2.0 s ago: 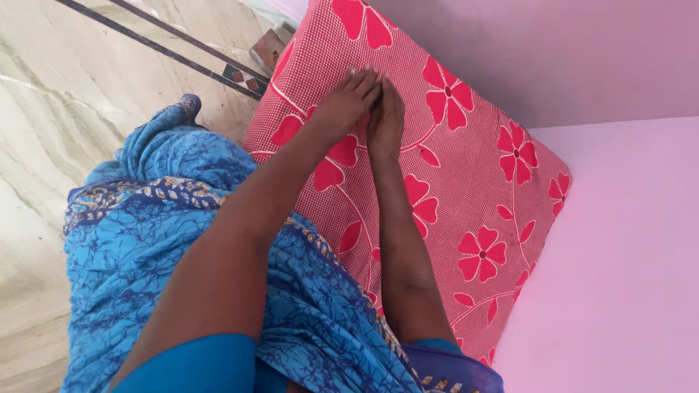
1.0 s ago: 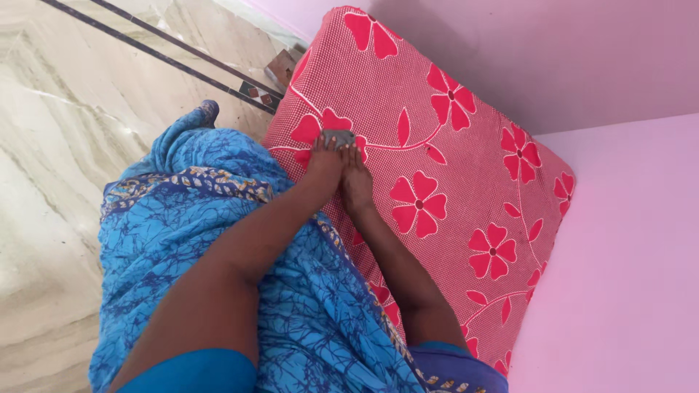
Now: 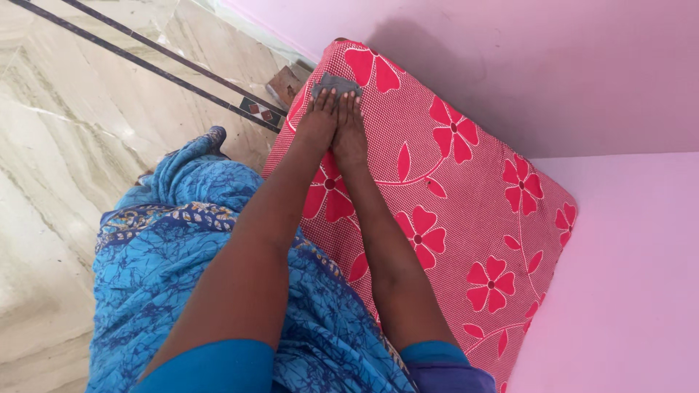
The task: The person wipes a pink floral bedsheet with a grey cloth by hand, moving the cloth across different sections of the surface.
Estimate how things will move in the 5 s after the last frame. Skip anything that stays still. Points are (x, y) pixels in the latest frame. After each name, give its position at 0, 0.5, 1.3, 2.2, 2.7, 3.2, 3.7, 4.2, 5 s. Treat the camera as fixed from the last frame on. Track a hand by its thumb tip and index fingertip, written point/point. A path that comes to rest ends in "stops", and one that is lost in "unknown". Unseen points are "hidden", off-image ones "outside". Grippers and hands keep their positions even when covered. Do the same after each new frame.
grey cloth: (336, 90) (319, 167) (383, 116) (362, 166) (349, 253) (355, 123) (341, 124) (338, 158) (404, 163)
left hand: (332, 121)/(339, 96) (324, 190)/(329, 169) (378, 141)/(382, 121) (359, 198)/(368, 169) (355, 248)/(352, 242) (353, 136)/(352, 106) (338, 161)/(344, 128) (330, 197)/(339, 171) (346, 183)/(345, 153)
right hand: (335, 122)/(344, 94) (326, 198)/(329, 172) (367, 156)/(391, 123) (350, 198)/(361, 171) (360, 257)/(351, 241) (367, 127)/(377, 106) (344, 138)/(352, 116) (338, 178)/(343, 153) (417, 169)/(427, 149)

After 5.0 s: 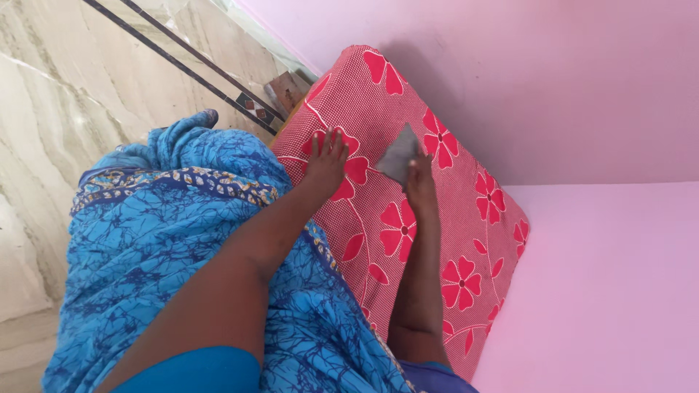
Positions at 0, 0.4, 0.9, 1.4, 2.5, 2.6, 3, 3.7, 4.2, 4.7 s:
grey cloth: (401, 156) (376, 136) (471, 233) (368, 98) (444, 174) (407, 148) (387, 169) (348, 173) (420, 245) (371, 170)
left hand: (343, 171)/(346, 144) (345, 166)/(348, 135) (344, 173)/(343, 139) (342, 174)/(340, 145) (343, 174)/(344, 136) (341, 174)/(343, 135) (321, 180)/(322, 138) (323, 206)/(333, 164) (323, 193)/(342, 162) (360, 178)/(356, 151)
right hand: (412, 161)/(421, 146) (355, 146)/(362, 128) (459, 221)/(491, 224) (349, 108)/(360, 85) (431, 176)/(449, 169) (400, 156)/(409, 141) (387, 191)/(383, 166) (346, 194)/(351, 170) (413, 254)/(414, 237) (381, 173)/(365, 168)

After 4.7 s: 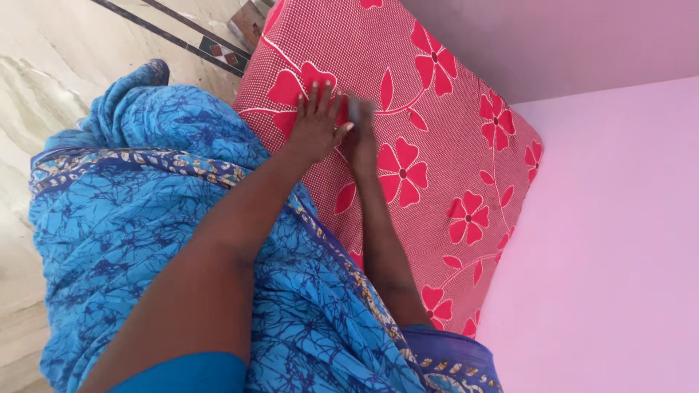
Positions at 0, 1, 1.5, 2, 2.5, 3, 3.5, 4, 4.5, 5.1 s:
grey cloth: (358, 111) (363, 64) (456, 87) (421, 66) (377, 128) (417, 124) (367, 66) (344, 169) (436, 25) (342, 65)
left hand: (345, 124)/(336, 92) (345, 139)/(338, 75) (351, 145)/(343, 78) (354, 148)/(347, 77) (320, 146)/(321, 78) (320, 141)/(313, 77) (313, 144)/(308, 79) (308, 140)/(306, 76) (306, 139)/(287, 69) (303, 141)/(285, 72)
right hand: (369, 114)/(352, 110) (370, 86)/(375, 66) (455, 94)/(455, 79) (425, 77)/(428, 64) (372, 147)/(366, 116) (413, 129)/(421, 110) (357, 88)/(359, 57) (343, 183)/(333, 162) (426, 32)/(434, 27) (340, 87)/(330, 51)

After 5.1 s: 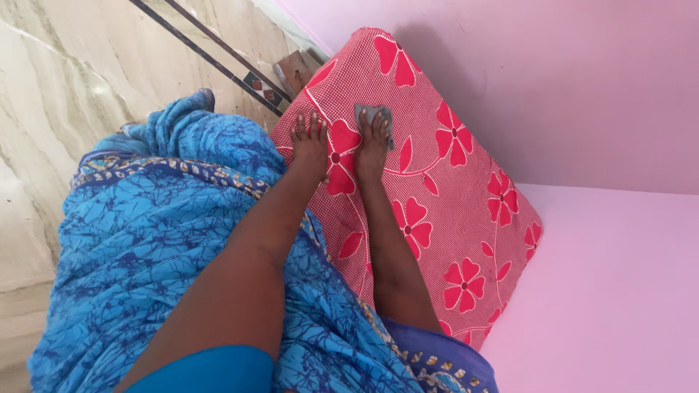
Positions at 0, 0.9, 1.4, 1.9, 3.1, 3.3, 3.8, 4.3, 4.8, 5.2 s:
grey cloth: (374, 123) (461, 97) (376, 77) (350, 163) (396, 135) (397, 139) (378, 201) (406, 194) (391, 128) (369, 169)
left hand: (326, 181)/(323, 120) (331, 184)/(335, 137) (337, 167)/(337, 136) (329, 166)/(329, 154) (351, 173)/(358, 151) (350, 184)/(359, 153) (338, 192)/(350, 153) (340, 187)/(347, 143) (337, 172)/(342, 148) (334, 187)/(345, 145)
right hand: (368, 141)/(365, 111) (454, 117)/(469, 91) (367, 95)/(365, 61) (343, 185)/(337, 156) (374, 138)/(392, 123) (378, 146)/(391, 128) (360, 217)/(369, 195) (416, 193)/(417, 176) (370, 138)/(382, 115) (356, 187)/(359, 162)

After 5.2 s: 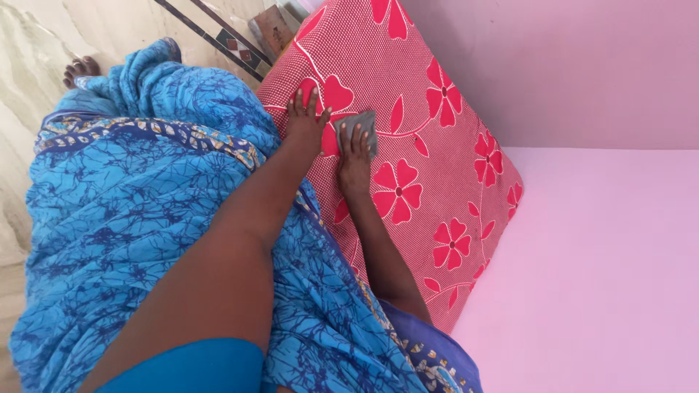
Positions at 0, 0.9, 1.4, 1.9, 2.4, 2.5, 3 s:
grey cloth: (356, 132) (383, 9) (348, 59) (340, 155) (396, 140) (424, 84) (359, 47)
left hand: (319, 153)/(330, 107) (321, 134)/(324, 109) (320, 136)/(320, 114) (319, 133)/(320, 112) (311, 143)/(311, 111) (312, 145)/(311, 115) (312, 143)/(307, 116)
right hand: (343, 152)/(345, 125) (387, 46)/(386, 2) (347, 86)/(338, 51) (337, 179)/(328, 150) (409, 147)/(403, 126) (424, 104)/(424, 76) (349, 77)/(351, 40)

